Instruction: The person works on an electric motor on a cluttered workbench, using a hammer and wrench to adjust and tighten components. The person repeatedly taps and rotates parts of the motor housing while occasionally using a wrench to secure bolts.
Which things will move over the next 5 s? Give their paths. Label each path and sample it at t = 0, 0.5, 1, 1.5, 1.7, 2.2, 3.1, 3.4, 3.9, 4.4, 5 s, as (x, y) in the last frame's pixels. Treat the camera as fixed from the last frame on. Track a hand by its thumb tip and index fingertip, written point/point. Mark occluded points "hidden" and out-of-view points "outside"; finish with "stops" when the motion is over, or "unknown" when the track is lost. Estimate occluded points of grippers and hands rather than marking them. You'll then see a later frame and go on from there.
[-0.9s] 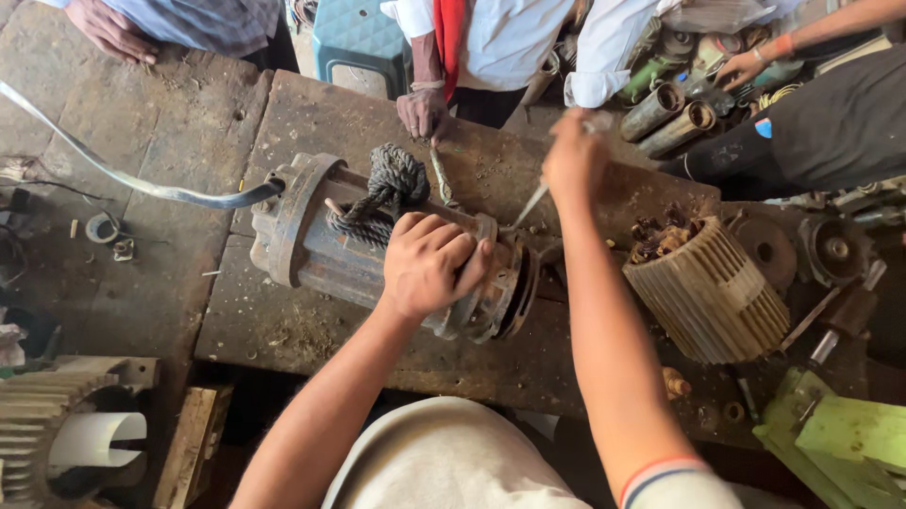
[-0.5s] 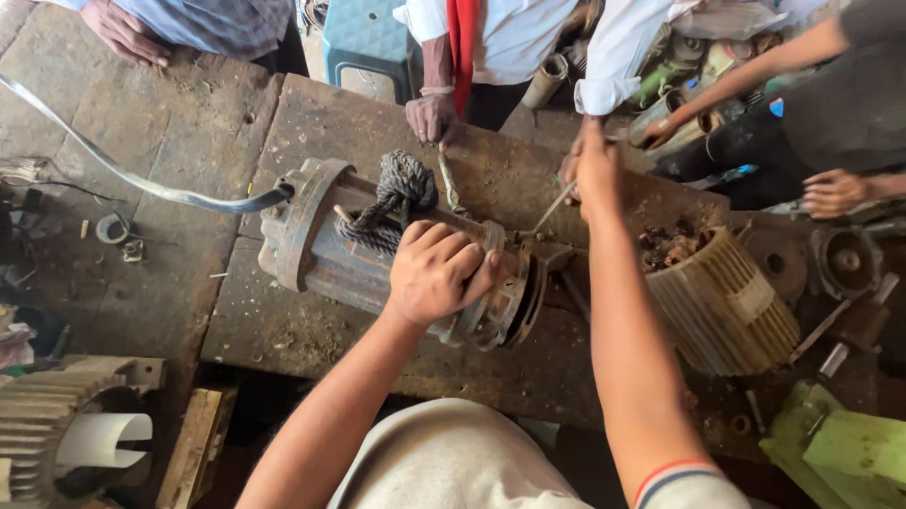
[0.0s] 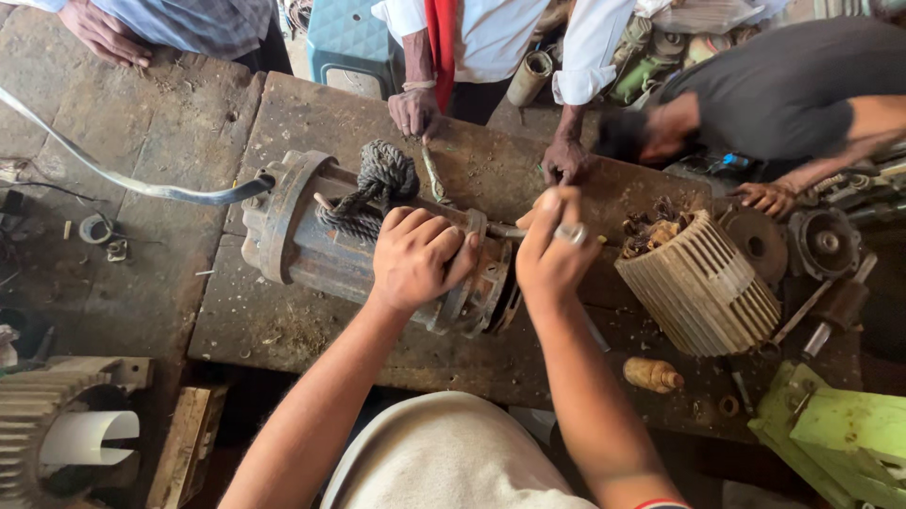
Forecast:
silver ring wrench: (538, 233) (545, 206) (559, 186) (527, 244) (542, 224) (543, 163) (543, 282) (537, 323) (479, 369) (497, 335) (525, 279)
rusty grey pump motor with rope and cable: (372, 247) (379, 245) (378, 250) (375, 247) (373, 247) (373, 227) (374, 263) (371, 270) (366, 279) (363, 282) (373, 247)
left hand: (472, 233)/(451, 249) (477, 234)/(456, 247) (473, 235)/(453, 250) (471, 233)/(452, 247) (470, 233)/(448, 250) (473, 231)/(455, 245) (465, 241)/(448, 247) (466, 247)/(442, 253) (463, 257)/(452, 244) (464, 241)/(434, 256) (481, 186)/(455, 189)
right hand: (552, 192)/(538, 203) (572, 144)/(549, 163) (587, 119)/(563, 150) (543, 210)/(527, 221) (564, 172)/(542, 189) (548, 109)/(528, 118) (565, 304)/(553, 290) (556, 379)/(542, 381) (464, 404)/(475, 365) (485, 325)/(489, 317) (507, 281)/(507, 280)

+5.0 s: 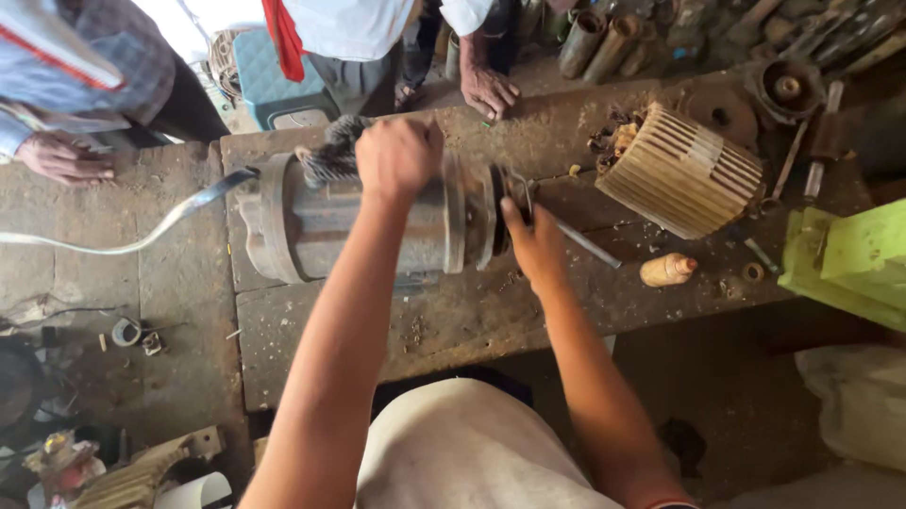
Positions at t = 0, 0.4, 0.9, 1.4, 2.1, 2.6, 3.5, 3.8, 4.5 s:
silver ring wrench: (524, 201) (500, 309) (478, 283) (481, 334) (468, 309) (472, 293) (471, 305) (488, 293) (490, 304)
rusty grey pump motor with rope and cable: (371, 216) (369, 216) (365, 209) (368, 212) (370, 208) (391, 199) (403, 206) stops
left hand: (437, 120)/(420, 137) (436, 107)/(417, 123) (435, 112)/(426, 113) (434, 116)/(424, 123) (404, 128)/(400, 139) (423, 103)/(414, 122) (434, 109)/(428, 123) (434, 106)/(427, 124) (427, 107)/(427, 122)
right hand: (507, 206)/(511, 212) (500, 314)/(505, 287) (468, 294)/(473, 269) (489, 314)/(478, 311) (471, 268)/(477, 271) (477, 265)/(463, 276) (485, 271)/(476, 281) (489, 255)/(479, 267) (487, 257)/(479, 266)

